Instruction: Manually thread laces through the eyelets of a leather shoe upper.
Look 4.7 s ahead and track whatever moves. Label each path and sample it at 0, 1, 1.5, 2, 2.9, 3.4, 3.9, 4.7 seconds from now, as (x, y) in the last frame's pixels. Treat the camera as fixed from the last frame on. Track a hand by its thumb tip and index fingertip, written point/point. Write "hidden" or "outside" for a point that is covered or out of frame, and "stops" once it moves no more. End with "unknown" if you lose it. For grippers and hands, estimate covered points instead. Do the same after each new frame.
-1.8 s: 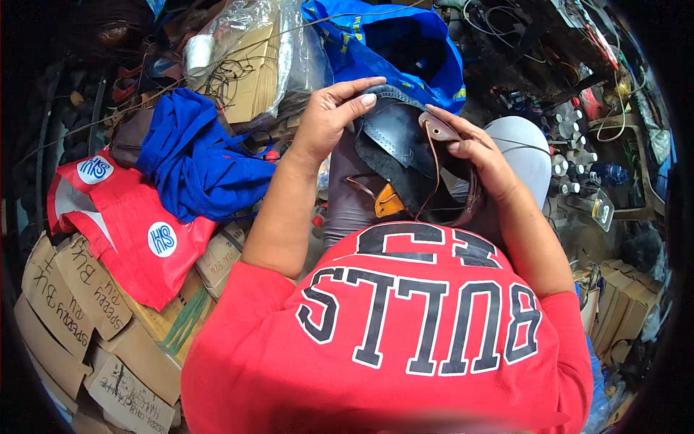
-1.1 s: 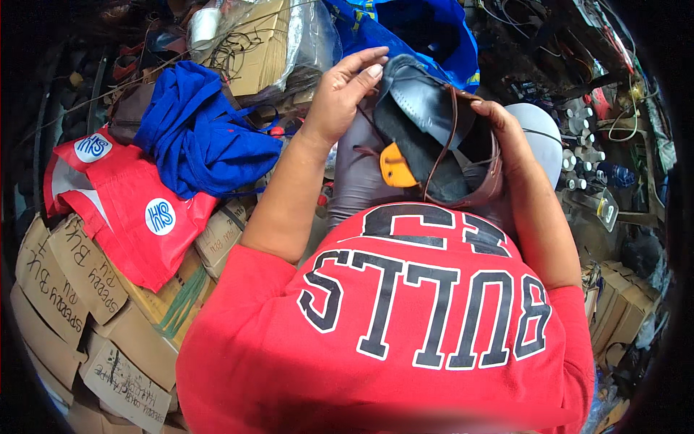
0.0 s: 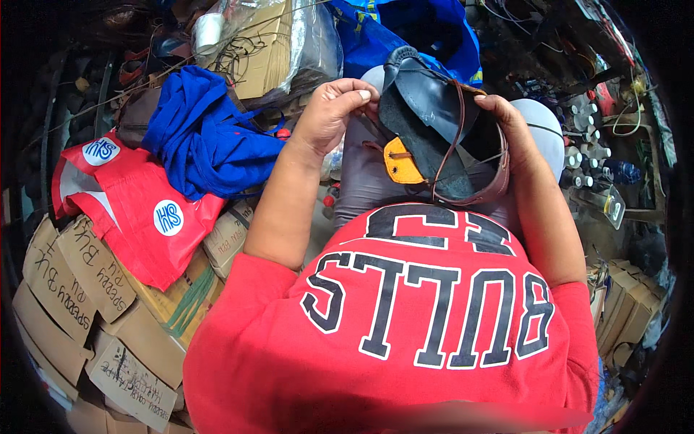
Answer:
navy and brown leather shoe upper with orange tag: (439, 128) (424, 52) (388, 68) (194, 103) (132, 134) (141, 133) stops
blue IKEA bag: (410, 30) (410, 30) (410, 30) (410, 30) (410, 30) (410, 30) (418, 35) (419, 49)
left hand: (367, 95)/(376, 92) (419, 48)/(396, 28) (399, 66)/(387, 48) (69, 149)/(61, 158) (178, 116)/(158, 118) (384, 49)/(374, 31) (387, 80)/(386, 83) (431, 57)/(413, 59)
right hand: (479, 97)/(454, 98) (486, 97)/(487, 86) (467, 116)/(454, 118) (498, 129)/(492, 133) (522, 145)/(517, 146) (534, 148)/(537, 126) (471, 46)/(485, 23) (491, 85)/(505, 93)

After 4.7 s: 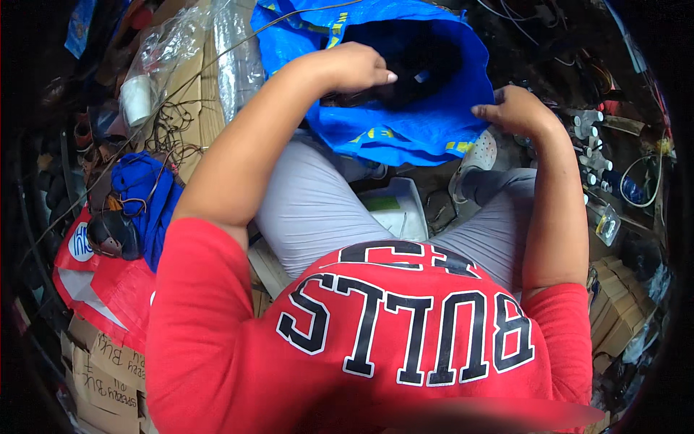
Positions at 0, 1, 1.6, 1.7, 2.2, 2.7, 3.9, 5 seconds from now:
navy and brown leather shoe upper with orange tag: hidden hidden (316, 124) (320, 146) (358, 183) (365, 181) (331, 168) (336, 166)
blue IKEA bag: (380, 78) (361, 62) stops
thin dark lace: hidden hidden (364, 83) (367, 101) (412, 152) (408, 152) (356, 112) hidden
left hand: (396, 82)/(375, 81) (389, 92)/(377, 82) (226, 143)/(246, 122) (211, 176)/(236, 149) (271, 181)/(297, 190) (289, 192)/(319, 189) (329, 247)/(319, 178) (317, 191)/(333, 175)
right hand: (476, 114)/(493, 116) (498, 51)/(506, 62) (492, 65)/(488, 36) (493, 77)/(473, 41) (539, 125)/(513, 110) (556, 141)/(529, 126) (490, 141)/(479, 103) (386, 144)/(380, 132)

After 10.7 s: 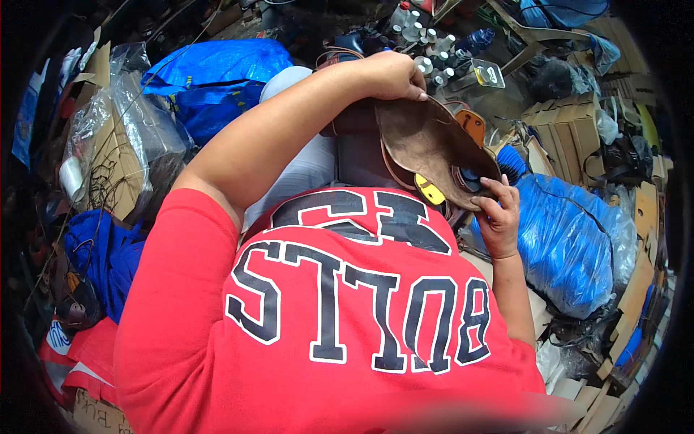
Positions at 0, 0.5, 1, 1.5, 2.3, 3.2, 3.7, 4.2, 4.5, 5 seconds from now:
navy and brown leather shoe upper with orange tag: (345, 56) (345, 56) (345, 56) (348, 98) (345, 97) (258, 30) (70, 136) (329, 123) (332, 104) (325, 99)
tan-brown suede shoe upper: (436, 150) (433, 151) (442, 157) (468, 165) (446, 256) hidden hidden hidden hidden hidden
left hand: (422, 97)/(421, 87) (415, 103)/(422, 107) (394, 73)/(414, 62) (370, 88)/(347, 52) (345, 82)/(326, 52) (249, 99)/(218, 20) unknown
right hand: (482, 209)/(477, 201) (473, 212)/(473, 203) (475, 222)/(477, 214) (485, 228)/(491, 220) (417, 285)/(422, 283) (309, 65)/(298, 63) (477, 6)/outside (382, 106)/(389, 64) (377, 88)/(374, 49) (371, 79)/(374, 49)

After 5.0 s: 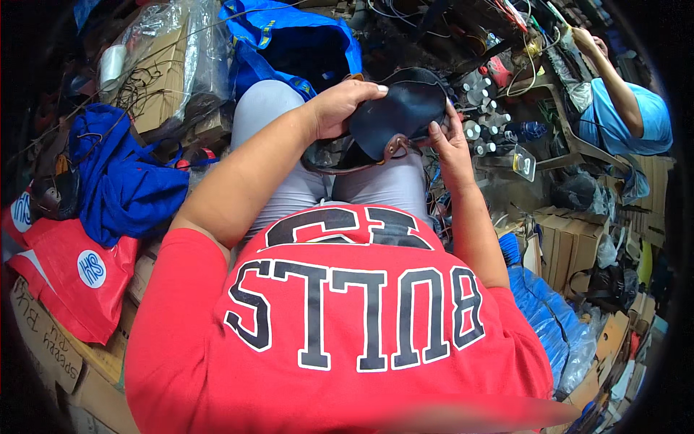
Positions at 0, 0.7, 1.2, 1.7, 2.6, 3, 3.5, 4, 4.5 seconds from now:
navy and brown leather shoe upper with orange tag: (385, 122) (391, 115) (398, 119) (364, 132) (365, 139) stops
thin dark lace: hidden (417, 82) (404, 92) (390, 103) (383, 100) (387, 100) (377, 97) (376, 97) (389, 147)
left hand: (386, 90)/(396, 103) (395, 86)/(390, 82) (399, 143)/(419, 90) (366, 172)/(361, 150) (341, 118)/(337, 99) (356, 113)/(348, 96) (349, 92)/(336, 80) (354, 79)/(340, 72) (377, 139)/(383, 134)
right hand: (430, 123)/(443, 98) (413, 120)/(415, 132) (410, 114)/(413, 123) (379, 138)/(391, 144) (380, 129)/(395, 132) (387, 127)/(403, 132) (370, 124)/(390, 127) (384, 112)/(387, 111) (396, 179)/(403, 172)

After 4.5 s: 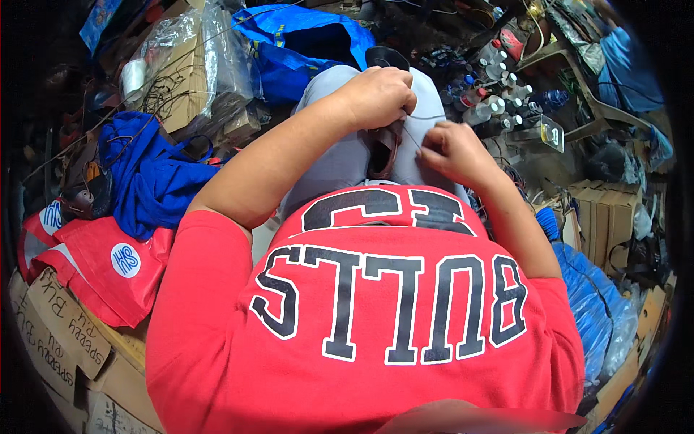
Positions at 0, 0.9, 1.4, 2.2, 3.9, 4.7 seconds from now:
thin dark lace: (414, 122) (404, 132) (381, 108) (366, 115) (351, 123) (351, 123)
left hand: (402, 114)/(407, 109) (33, 160)/(53, 136) (313, 58)/(317, 41) (298, 123)/(304, 104) (305, 79)/(312, 75) (447, 162)/(456, 136)
right hand: (425, 151)/(431, 144) (591, 183)/(588, 152) (485, 135)/(483, 129) (426, 135)/(430, 126) unknown

